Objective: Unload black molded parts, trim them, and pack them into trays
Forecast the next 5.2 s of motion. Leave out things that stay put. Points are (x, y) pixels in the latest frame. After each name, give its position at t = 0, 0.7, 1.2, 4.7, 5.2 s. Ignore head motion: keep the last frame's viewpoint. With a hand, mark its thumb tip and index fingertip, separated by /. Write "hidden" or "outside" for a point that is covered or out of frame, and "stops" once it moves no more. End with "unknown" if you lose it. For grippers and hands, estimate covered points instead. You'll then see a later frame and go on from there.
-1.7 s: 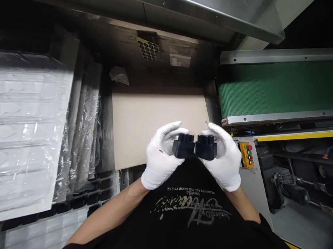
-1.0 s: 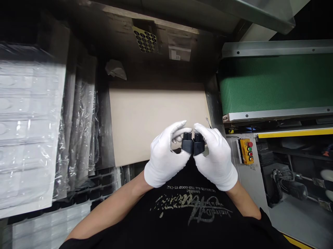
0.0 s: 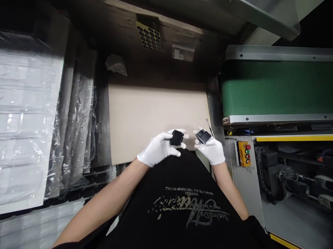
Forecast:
black molded part: (177, 138) (183, 153) (183, 156) (208, 157) (211, 152)
left hand: (176, 136)/(184, 133) (194, 159)/(199, 149) (193, 159)/(200, 152) (214, 149)/(209, 146) (217, 151)/(219, 147)
right hand: (206, 141)/(201, 130) (200, 140)/(198, 134) (195, 140)/(194, 135) (219, 165)/(216, 165) (216, 155)/(209, 157)

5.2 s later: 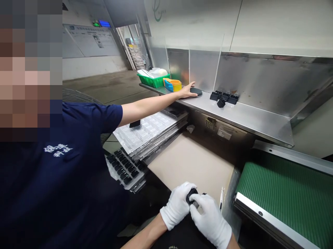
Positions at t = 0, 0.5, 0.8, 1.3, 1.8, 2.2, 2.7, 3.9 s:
black molded part: (191, 196) (188, 194) (186, 193) (173, 199) (145, 191) (153, 181) hidden (148, 194)
round gray sanding disc: (196, 91) (196, 91) (196, 91) (196, 91) (190, 89) (194, 82) (191, 100) (190, 93)
left hand: (195, 197)/(197, 192) (191, 194)/(193, 189) (190, 196)/(191, 189) (193, 153)/(198, 150) (175, 75)/(184, 73) (178, 95)/(178, 92) unknown
right hand: (195, 206)/(188, 203) (189, 205)/(184, 203) (189, 203)/(183, 199) (196, 122)/(193, 119) (188, 93)/(193, 90) (205, 78)/(197, 79) (205, 97)/(196, 95) (193, 96)/(194, 95)

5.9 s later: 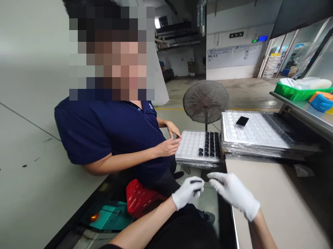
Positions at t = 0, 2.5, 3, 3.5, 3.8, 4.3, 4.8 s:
black molded part: (196, 184) (258, 226) (250, 230) stops
red plastic stool: (143, 199) hidden (168, 164) (134, 223) stops
right hand: (204, 187)/(199, 186) (257, 217)/(269, 221) (209, 178)/(208, 177) (240, 184)/(240, 184) (243, 183)/(241, 184) (224, 201)/(224, 200) outside

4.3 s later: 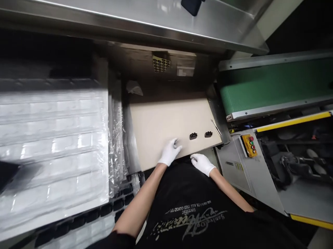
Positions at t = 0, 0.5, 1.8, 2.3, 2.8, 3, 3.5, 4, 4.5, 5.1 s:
left hand: (181, 147)/(178, 140) (196, 142)/(195, 139) (201, 10)/outside unknown
right hand: (192, 160)/(189, 159) (207, 140)/(205, 135) (219, 145)/(215, 140) (219, 152)/(216, 146) (225, 166)/(224, 162) (229, 168)/(227, 164) (307, 176)/(309, 176) (316, 164)/(314, 163) stops

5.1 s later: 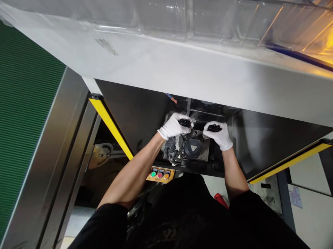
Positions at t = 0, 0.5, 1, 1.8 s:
black molded part: (185, 123) (174, 143) outside hidden
black molded part: (214, 128) (203, 133) outside hidden
left hand: (191, 132)/(191, 128) (191, 154)/(182, 142) outside unknown
right hand: (203, 131)/(204, 130) (192, 140)/(194, 131) outside unknown

